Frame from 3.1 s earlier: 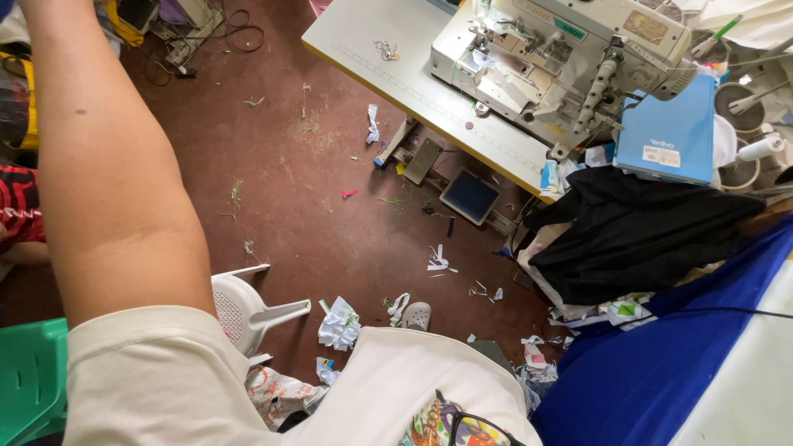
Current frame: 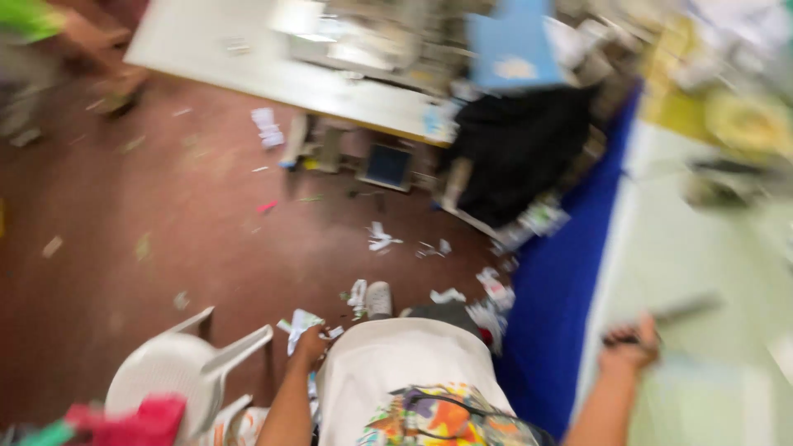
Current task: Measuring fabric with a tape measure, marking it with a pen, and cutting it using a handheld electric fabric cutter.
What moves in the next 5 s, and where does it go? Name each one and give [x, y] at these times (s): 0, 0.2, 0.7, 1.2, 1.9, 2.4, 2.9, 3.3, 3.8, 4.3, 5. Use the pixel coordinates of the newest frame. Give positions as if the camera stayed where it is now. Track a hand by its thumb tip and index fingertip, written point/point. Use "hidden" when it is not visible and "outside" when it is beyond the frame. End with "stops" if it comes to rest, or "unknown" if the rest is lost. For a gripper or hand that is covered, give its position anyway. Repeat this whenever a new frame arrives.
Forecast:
large black scissors: [657, 322] [646, 318] [697, 373] outside outside stops
green fabric panel with blue and white borders: hidden hidden hidden hidden outside outside outside outside outside [685, 373] [666, 371]
left hand: [329, 342]/[330, 336] [345, 323]/[349, 316] [454, 268]/[452, 266] [666, 368]/[694, 367] [772, 349]/[789, 341] unknown
right hand: [646, 316]/[636, 334] [631, 312]/[625, 328] [633, 372]/[627, 387] outside outside outside outside outside outside [609, 416]/[620, 408] outside

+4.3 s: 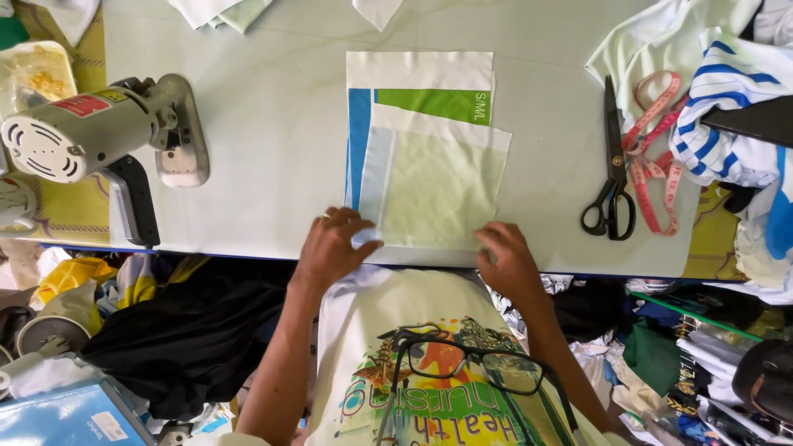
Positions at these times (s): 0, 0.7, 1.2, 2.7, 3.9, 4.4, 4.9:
pale green fabric piece with light blue stripe: hidden hidden hidden outside outside [271, 180] outside
left hand: [376, 237]/[374, 225] [376, 115]/[374, 110] [359, 84]/[355, 81] outside outside [278, 203]/[268, 179] outside/[339, 445]
right hand: [484, 244]/[474, 233] [501, 133]/[507, 131] [490, 81]/[487, 78] [488, 74]/[501, 72] [488, 70]/[497, 72] [494, 77]/[502, 72] unknown

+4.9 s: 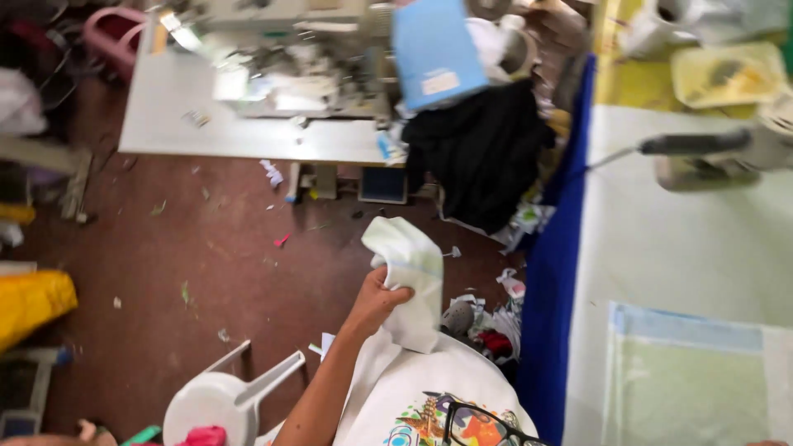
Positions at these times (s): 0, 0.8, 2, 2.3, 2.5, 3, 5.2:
pale green fabric piece with light blue stripe: [409, 279] [143, 300] [25, 78] [46, 83] [56, 115] [150, 293] hidden
left hand: [411, 293]/[415, 277] [129, 313]/[118, 296] unknown

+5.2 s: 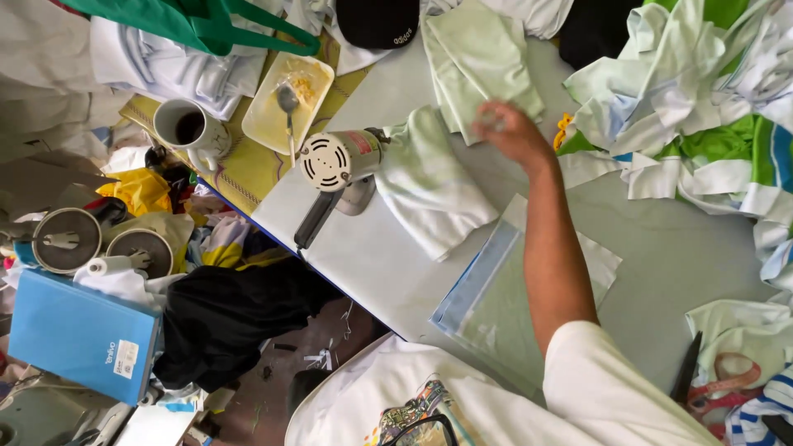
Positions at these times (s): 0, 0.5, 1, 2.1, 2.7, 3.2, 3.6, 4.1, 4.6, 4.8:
folded pale green fabric stack: [481, 68] [472, 71] [444, 235] outside outside outside outside outside outside outside
right hand: [475, 126]/[478, 116] [476, 74]/[489, 57] [492, 249]/[505, 231] outside outside outside outside outside outside outside

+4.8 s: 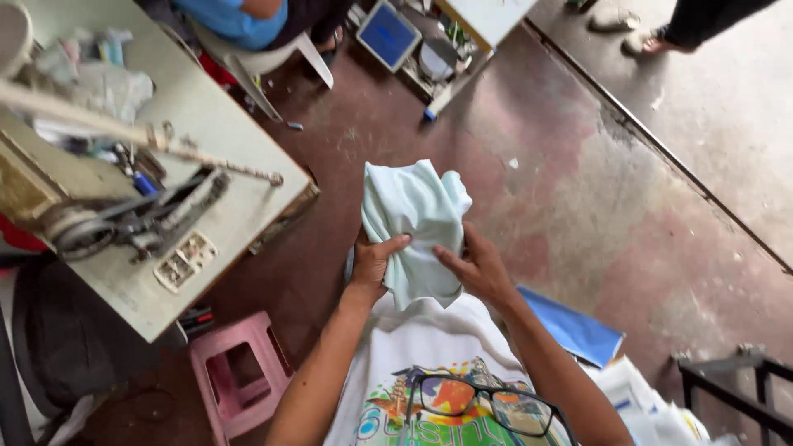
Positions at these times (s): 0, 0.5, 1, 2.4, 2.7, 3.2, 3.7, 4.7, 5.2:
folded pale green fabric stack: [415, 225] outside outside hidden hidden hidden hidden hidden hidden
left hand: [419, 233]/[392, 210] outside outside [484, 311]/[480, 308] [395, 398]/[397, 389] outside outside outside outside
right hand: [436, 249]/[447, 233] [531, 240]/[534, 255] [509, 224]/[511, 221] [407, 179]/[414, 172] [321, 251]/[322, 242] [262, 362]/[257, 350] outside outside outside

